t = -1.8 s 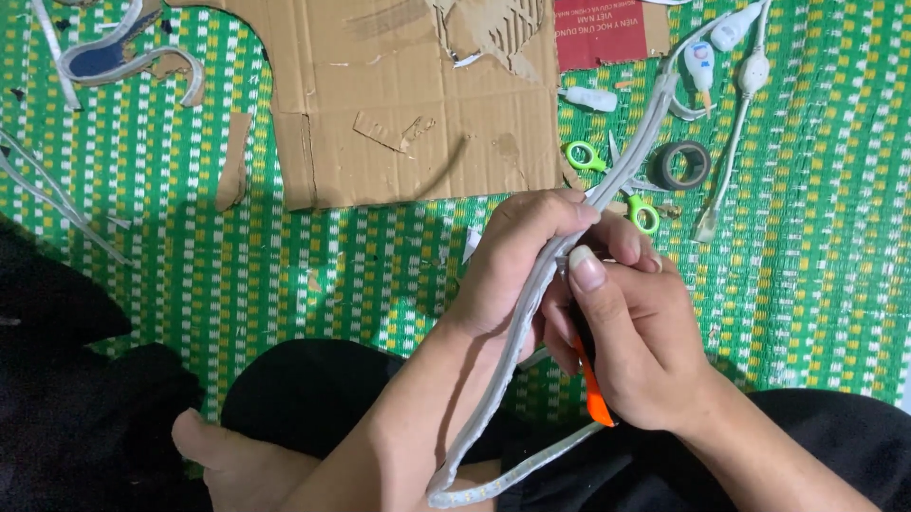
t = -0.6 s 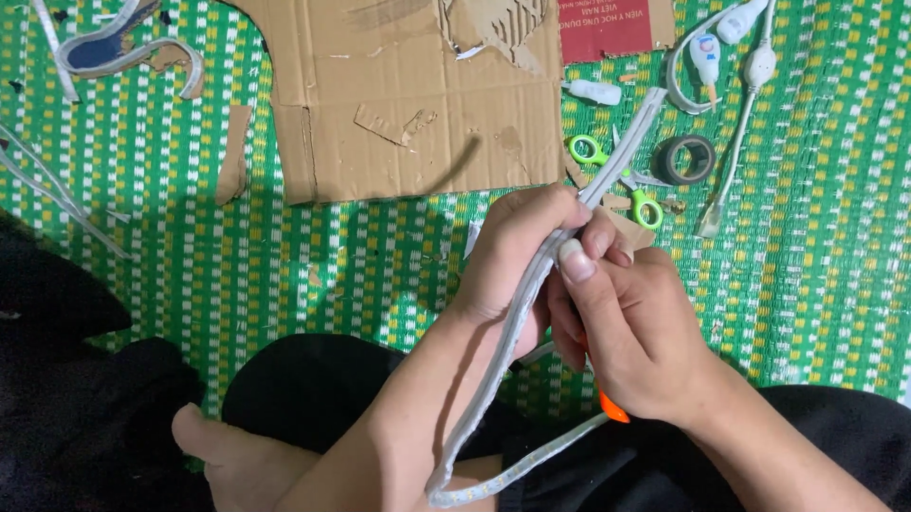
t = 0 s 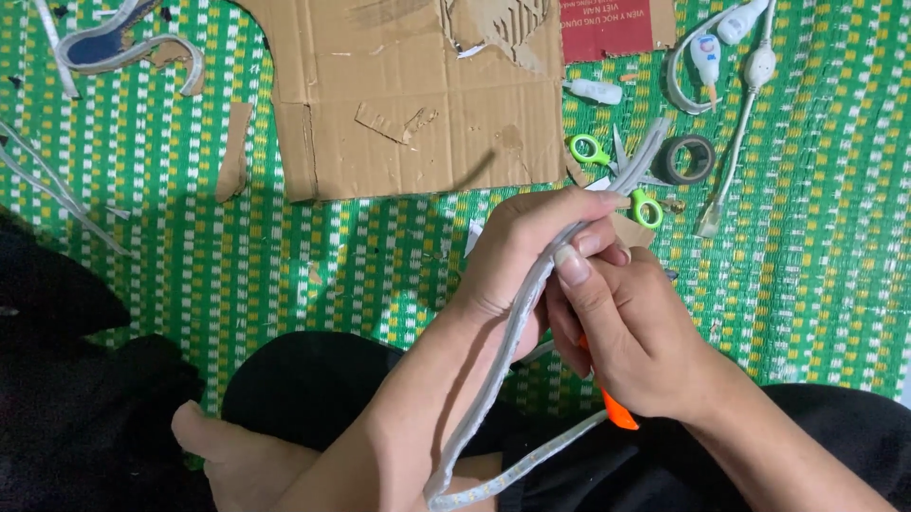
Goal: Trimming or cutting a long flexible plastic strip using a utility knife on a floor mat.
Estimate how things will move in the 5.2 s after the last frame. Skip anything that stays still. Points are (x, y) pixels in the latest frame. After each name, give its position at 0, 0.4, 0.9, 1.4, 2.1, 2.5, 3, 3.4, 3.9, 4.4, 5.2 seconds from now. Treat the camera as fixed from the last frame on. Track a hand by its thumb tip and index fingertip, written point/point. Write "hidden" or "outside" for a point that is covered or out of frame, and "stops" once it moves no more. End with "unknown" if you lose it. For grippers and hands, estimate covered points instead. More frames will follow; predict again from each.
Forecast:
long translucent flexible plastic strip: (508, 346) (507, 345) (513, 348) (524, 323) (443, 300) (459, 311) (467, 326) (472, 334) (462, 331) stops
orange and black utility knife: (601, 377) (602, 377) (600, 369) (564, 381) (596, 340) (589, 338) (583, 386) (582, 392) (577, 357) (577, 346) (582, 387)
left hand: (599, 197)/(586, 240) (595, 196)/(581, 244) (599, 195)/(632, 250) (567, 147)/(608, 198) (579, 187)/(645, 208) (595, 183)/(638, 240) (601, 184)/(628, 247) (601, 189)/(628, 245) (601, 187)/(617, 249) (603, 182)/(637, 246) (597, 181)/(620, 237)
right hand: (565, 259)/(582, 344) (564, 263)/(578, 348) (586, 290)/(594, 343) (511, 394)/(546, 405) (621, 231)/(582, 308) (604, 231)/(581, 317) (598, 238)/(570, 308) (600, 234)/(569, 307) (596, 238)/(572, 336) (612, 236)/(572, 323) (597, 226)/(569, 306)

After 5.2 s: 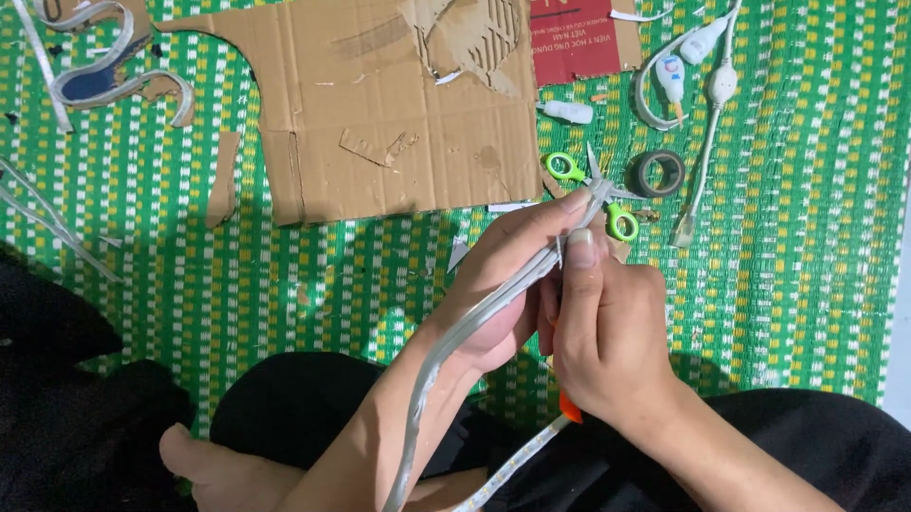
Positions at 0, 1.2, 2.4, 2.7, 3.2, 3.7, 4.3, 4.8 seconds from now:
long translucent flexible plastic strip: (448, 343) (443, 350) (403, 335) (395, 338) (422, 338) (438, 342) (498, 363) (460, 360)
orange and black utility knife: (565, 398) (565, 335) (591, 355) (591, 342) (572, 321) (561, 330) (585, 397) (584, 398)
left hand: (571, 200)/(595, 253) (581, 210)/(580, 269) (563, 215)/(622, 266) (551, 235)/(595, 253) (555, 209)/(566, 267) (572, 213)/(603, 274) (578, 221)/(602, 233) (554, 196)/(587, 228)
right hand: (575, 242)/(552, 319) (504, 324)/(540, 327) (636, 282)/(585, 349) (626, 252)/(582, 315) (586, 248)/(560, 310) (575, 266)/(566, 337) (555, 306)/(553, 334) (539, 331)/(523, 332)

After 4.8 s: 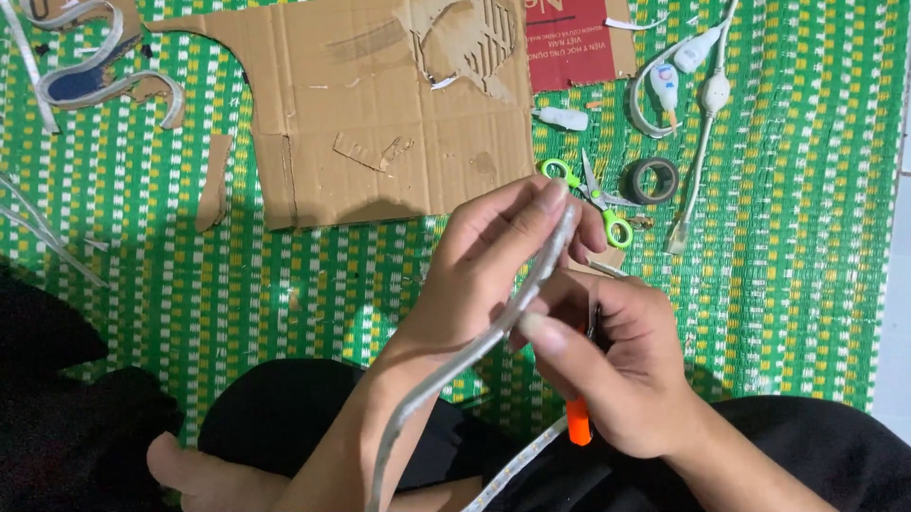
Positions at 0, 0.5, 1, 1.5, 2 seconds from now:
long translucent flexible plastic strip: (458, 361) (451, 363) (448, 356) (426, 356) (420, 357)
orange and black utility knife: (581, 398) (566, 349) (564, 353) (565, 368) (568, 373)
left hand: (553, 199)/(585, 230) (554, 199)/(575, 261) (548, 191)/(557, 255) (542, 203)/(532, 260) (548, 207)/(537, 256)
right hand: (537, 332)/(520, 333) (580, 263)/(556, 290) (562, 267)/(541, 302) (551, 269)/(528, 327) (543, 279)/(534, 339)

